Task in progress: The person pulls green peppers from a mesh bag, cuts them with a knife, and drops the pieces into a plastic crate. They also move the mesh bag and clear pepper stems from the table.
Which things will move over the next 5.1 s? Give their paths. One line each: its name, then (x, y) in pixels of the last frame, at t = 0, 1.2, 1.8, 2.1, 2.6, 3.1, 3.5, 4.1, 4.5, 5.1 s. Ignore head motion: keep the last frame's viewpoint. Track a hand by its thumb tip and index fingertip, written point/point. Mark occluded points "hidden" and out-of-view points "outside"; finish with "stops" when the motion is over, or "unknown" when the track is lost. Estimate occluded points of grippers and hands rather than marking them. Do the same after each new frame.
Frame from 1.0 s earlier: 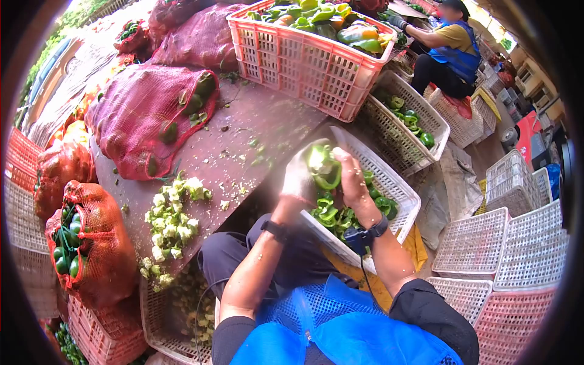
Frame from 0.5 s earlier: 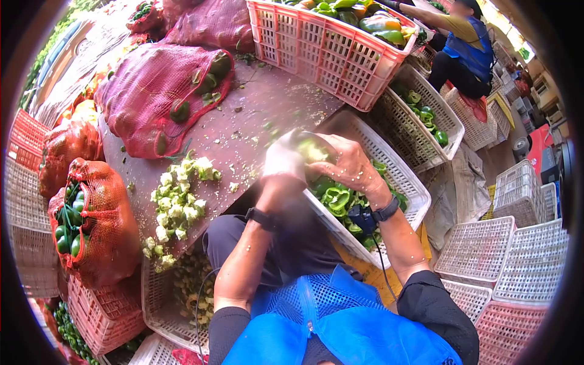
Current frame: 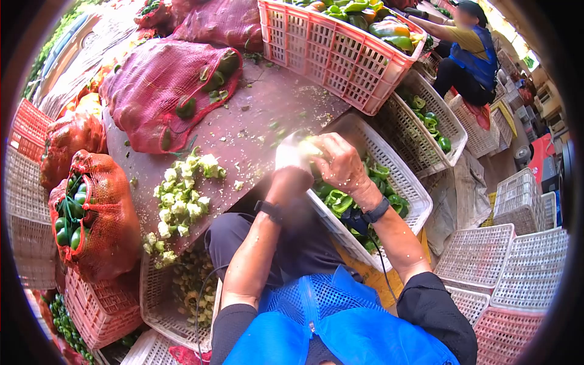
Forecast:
green bell pepper: (308, 149) (332, 144) hidden hidden hidden hidden hidden hidden hidden hidden
small curved knife: hidden (361, 130) (297, 135) (226, 140) (172, 182) (151, 248) (193, 83) (187, 73) (179, 62) (175, 45)
pile of pepper stems: (181, 200) (181, 200) (181, 200) (191, 187) (187, 219) (173, 277) stops
large pink mesh bag of peppers: (169, 92) (169, 92) (169, 92) (169, 92) (169, 92) (169, 92) (169, 92) (163, 95) (153, 84) (146, 58)
left hand: (304, 166)/(310, 153) (332, 161)/(324, 150) (288, 146)/(286, 140) (169, 183)/(166, 171) (167, 201)/(169, 190) (152, 276)/(154, 273) (172, 200)/(173, 195) (162, 183)/(160, 177) (166, 190)/(167, 183) (184, 232)/(188, 230)
right hand: (318, 158)/(317, 138) (330, 150)/(330, 136) (286, 161)/(283, 137) (232, 169)/(226, 139) (194, 214)/(170, 197) (172, 253)/(160, 242) (173, 100)/(189, 98) (161, 79)/(191, 70) (161, 70)/(161, 76) (160, 52)/(159, 60)

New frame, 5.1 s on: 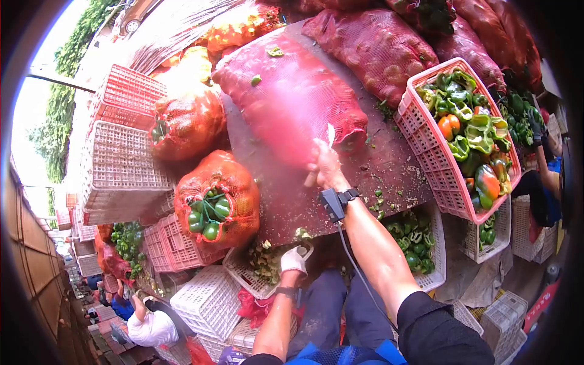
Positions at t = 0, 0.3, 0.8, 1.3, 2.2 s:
small curved knife: (330, 136) (390, 157) (406, 174) (402, 172) (379, 135)
large pink mesh bag of peppers: (290, 99) (306, 122) (308, 123) (310, 126) (286, 124)
left hand: (301, 254)/(302, 250) (275, 218)/(277, 213) (238, 105)/(237, 102) (238, 115)/(236, 115) (202, 77)/(216, 72)
right hand: (316, 138)/(315, 146) (378, 165)/(380, 172) (397, 181)/(398, 188) (392, 178)/(392, 184) (365, 138)/(362, 152)

